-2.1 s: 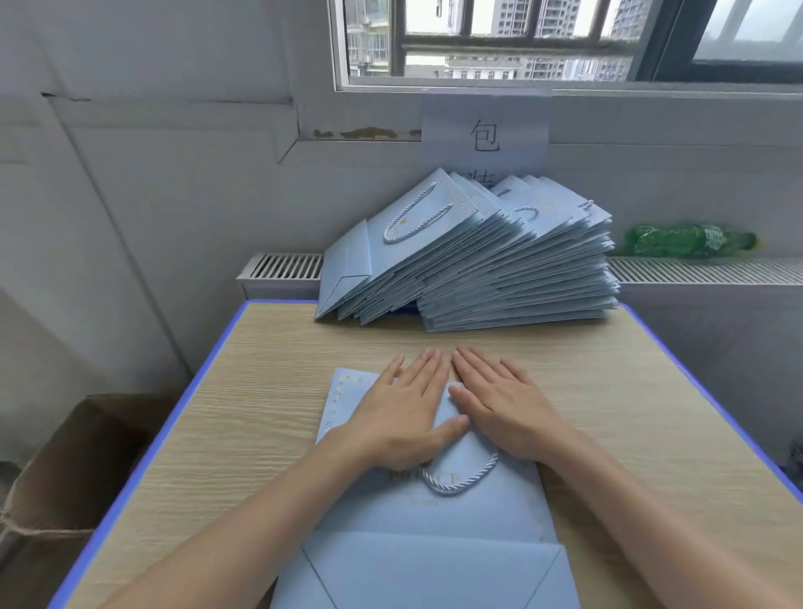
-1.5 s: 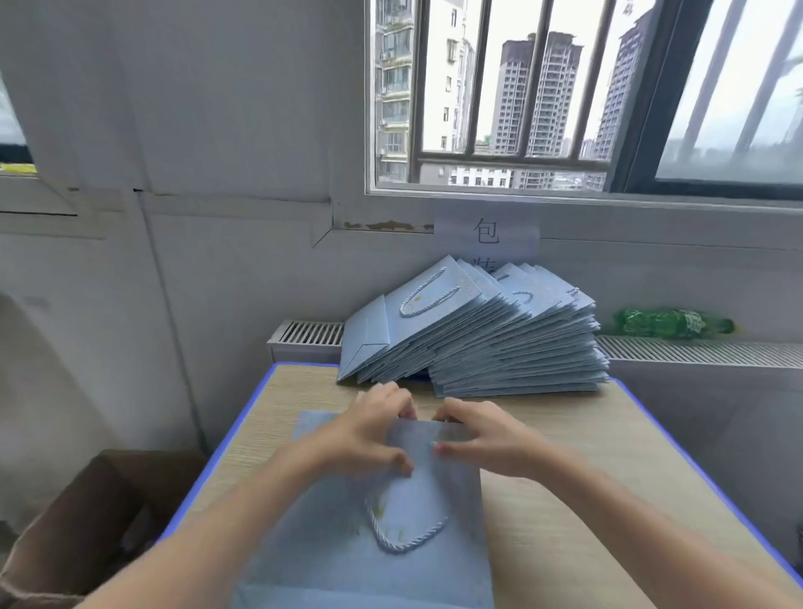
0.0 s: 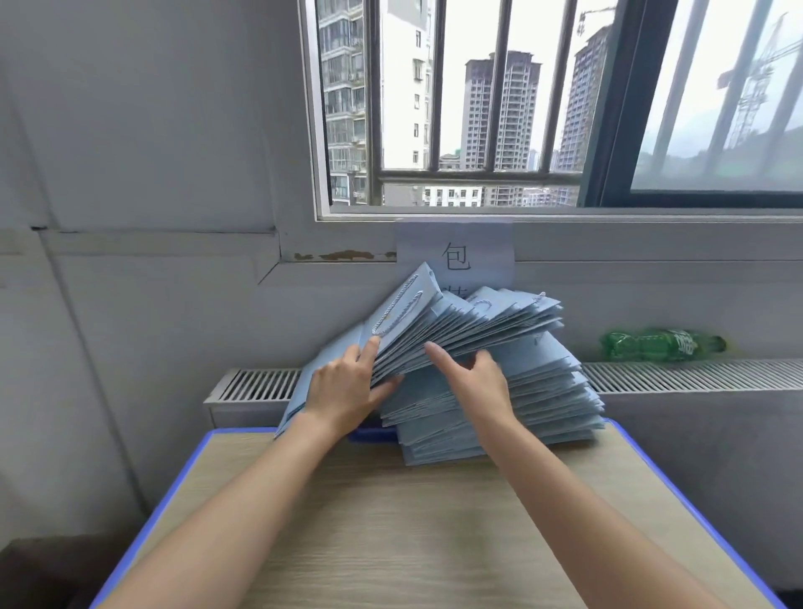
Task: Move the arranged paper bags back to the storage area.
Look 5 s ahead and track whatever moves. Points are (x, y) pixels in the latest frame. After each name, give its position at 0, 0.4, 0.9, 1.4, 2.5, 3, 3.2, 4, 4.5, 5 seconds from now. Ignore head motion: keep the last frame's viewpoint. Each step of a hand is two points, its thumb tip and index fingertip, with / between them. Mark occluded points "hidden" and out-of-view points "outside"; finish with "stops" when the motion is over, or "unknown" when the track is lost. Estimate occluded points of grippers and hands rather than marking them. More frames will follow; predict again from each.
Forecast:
stack of light blue paper bags: (420, 333) (389, 332) (320, 455) (341, 463) (355, 433) (366, 379) (361, 362) (345, 345) (356, 358) (351, 361)
left hand: (403, 369)/(373, 328) (370, 359)/(361, 356) (230, 407)/(275, 364) (182, 500)/(237, 382) (265, 478)/(284, 387) (293, 365)/(270, 310) (285, 355)/(290, 313) (257, 264)/(216, 216) (431, 320)/(406, 253) (419, 332)/(385, 266)
right hand: (425, 343)/(467, 349) (399, 334)/(436, 331) (396, 410)/(402, 357) (433, 478)/(430, 343) (414, 466)/(409, 372) (426, 405)/(405, 354) (439, 395)/(417, 342) (421, 395)/(430, 341) (432, 389)/(436, 333) (428, 382)/(439, 339)

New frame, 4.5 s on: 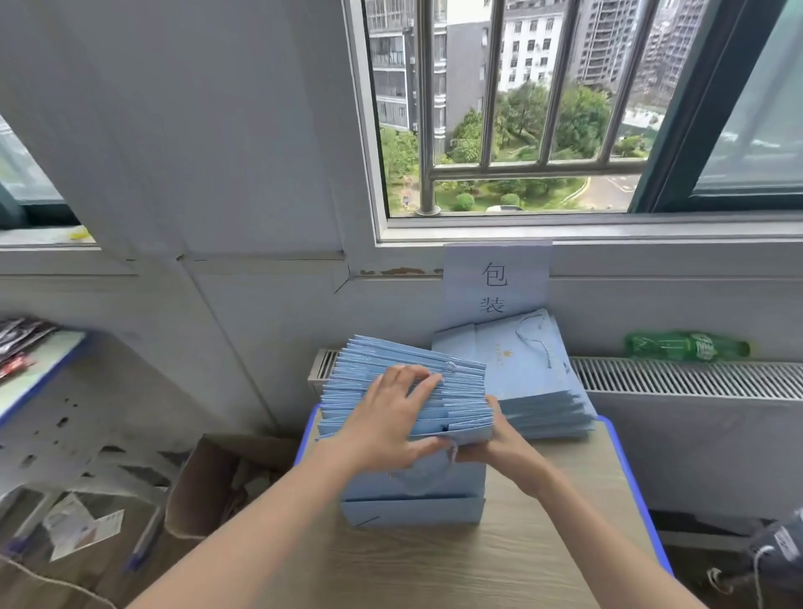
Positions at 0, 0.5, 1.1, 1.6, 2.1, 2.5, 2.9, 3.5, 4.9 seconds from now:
stack of light blue paper bags: (408, 429) (406, 434) (404, 449) (401, 456) (397, 463) (397, 465) (399, 466) (398, 503) (411, 444)
left hand: (450, 433)/(440, 365) (443, 438)/(426, 376) (460, 436)/(425, 386) (455, 440)/(426, 377) (452, 447)/(428, 387) (451, 448)/(422, 392) (446, 446)/(423, 391) (445, 461)/(418, 419) (450, 453)/(424, 375)
right hand: (451, 458)/(461, 404) (448, 458)/(461, 411) (447, 462)/(457, 414) (447, 467)/(452, 416) (447, 475)/(451, 420) (445, 475)/(451, 418) (443, 474)/(450, 418) (436, 486)/(425, 441) (462, 476)/(458, 417)

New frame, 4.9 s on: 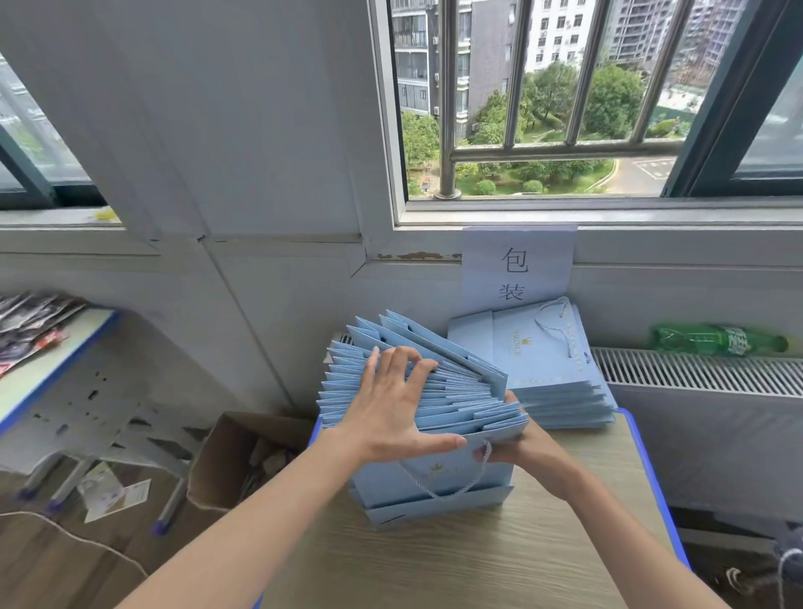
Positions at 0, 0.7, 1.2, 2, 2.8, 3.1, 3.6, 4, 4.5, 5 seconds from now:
stack of light blue paper bags: (424, 427) (420, 427) (417, 413) (429, 420) (421, 416) (406, 425) (363, 503) (353, 507) (348, 478) (348, 478)
stack of light blue paper bags: (542, 362) (542, 362) (542, 362) (542, 362) (542, 362) (542, 362) (542, 362) (542, 362) (516, 367) (523, 369)
left hand: (464, 437)/(439, 358) (464, 365)/(418, 391) (291, 424)/(280, 378) (371, 406)/(360, 368) (366, 426)/(366, 396) (368, 468)/(360, 439) (334, 468)/(312, 481) (317, 494)/(314, 460) (468, 395)/(473, 381) (500, 399)/(506, 379)
right hand: (475, 461)/(473, 402) (475, 462)/(465, 388) (465, 438)/(462, 388) (463, 428)/(445, 398) (448, 419)/(470, 381) (416, 465)/(425, 428) (378, 470)/(419, 484) (401, 475)/(424, 479) (511, 429)/(539, 440) (527, 377)/(536, 397)

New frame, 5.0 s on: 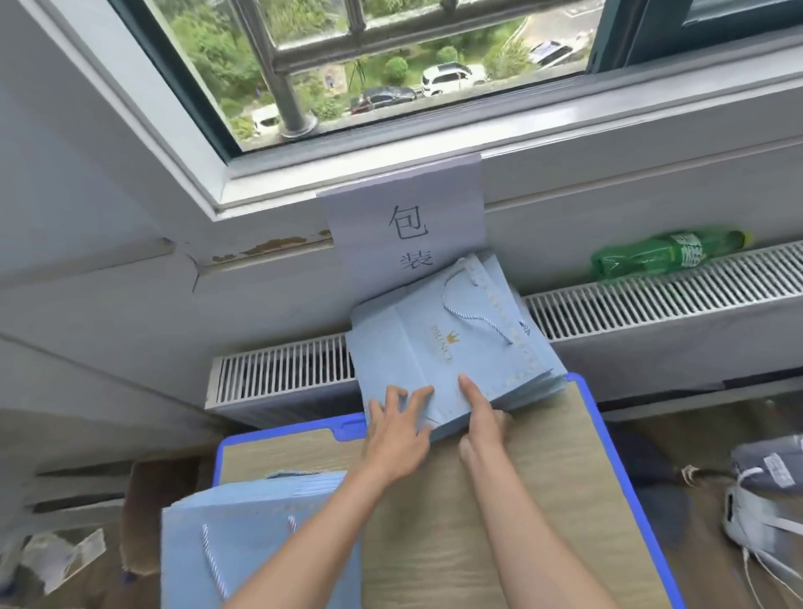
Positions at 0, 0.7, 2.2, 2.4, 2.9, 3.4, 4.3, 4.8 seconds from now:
stack of light blue paper bags: (452, 349) (498, 542) (492, 509) (503, 547) outside outside hidden hidden
left hand: (425, 419)/(430, 385) (466, 494)/(439, 439) outside/(423, 522) outside/(433, 529) outside outside unknown
right hand: (453, 378)/(471, 392) (555, 568)/(546, 518) (561, 597)/(538, 493) (563, 600)/(553, 492) outside outside unknown

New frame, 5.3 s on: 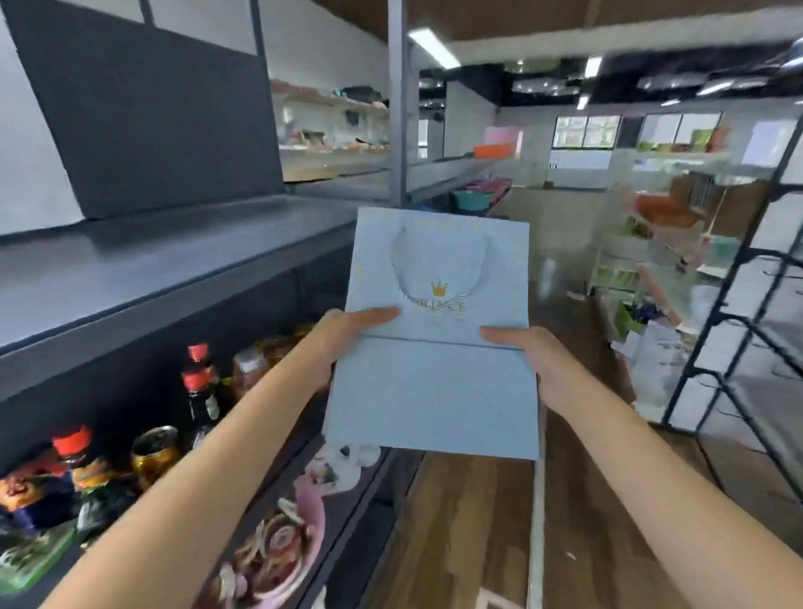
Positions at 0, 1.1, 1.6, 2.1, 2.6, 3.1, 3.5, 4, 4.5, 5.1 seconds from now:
stack of light blue paper bags: (437, 333) (296, 114) (280, 126) (260, 175) (291, 167) (291, 167) hidden hidden hidden hidden
left hand: (401, 313)/(395, 324) (252, 122)/(200, 111) (234, 130)/(176, 141) (200, 175)/(178, 204) (192, 154)/(176, 152) (291, 266)/(267, 281) outside unknown
right hand: (478, 332)/(474, 328) (297, 128)/(278, 118) (261, 128)/(250, 131) (242, 169)/(251, 181) (270, 146)/(276, 158) (323, 245)/(305, 249) (276, 489)/(259, 510) unknown

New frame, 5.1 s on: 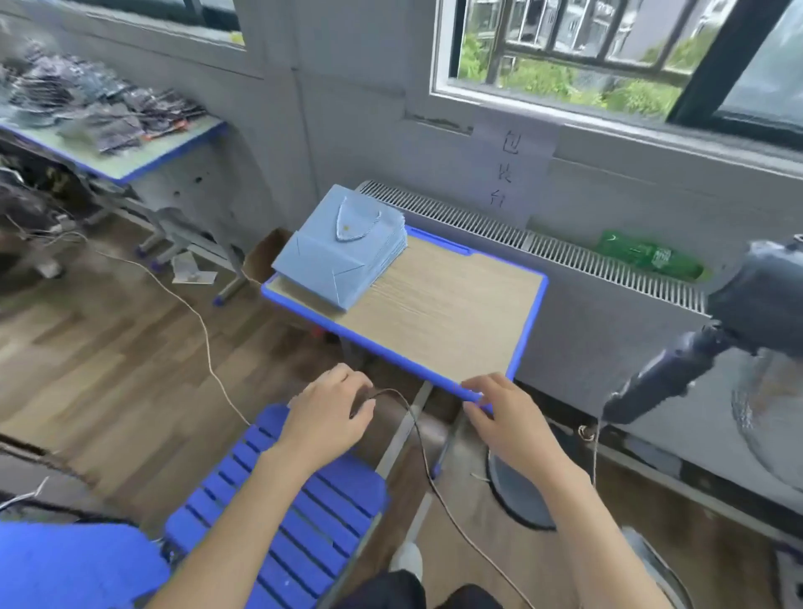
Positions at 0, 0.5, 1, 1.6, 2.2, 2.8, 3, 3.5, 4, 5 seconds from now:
stack of light blue paper bags: (343, 246) (343, 246) (343, 246) (341, 252) (381, 262) (540, 401) (596, 526) outside outside hidden
left hand: (374, 394)/(372, 383) (379, 301)/(380, 302) (339, 261)/(336, 260) (325, 238)/(318, 247) (366, 243)/(365, 254) (531, 373)/(520, 371) (595, 490)/(580, 472) outside outside unknown
right hand: (467, 401)/(458, 386) (476, 310)/(470, 298) (420, 283)/(421, 279) (342, 256)/(361, 279) (381, 264)/(407, 289) (532, 420)/(549, 451) (575, 548)/(582, 580) outside outside unknown

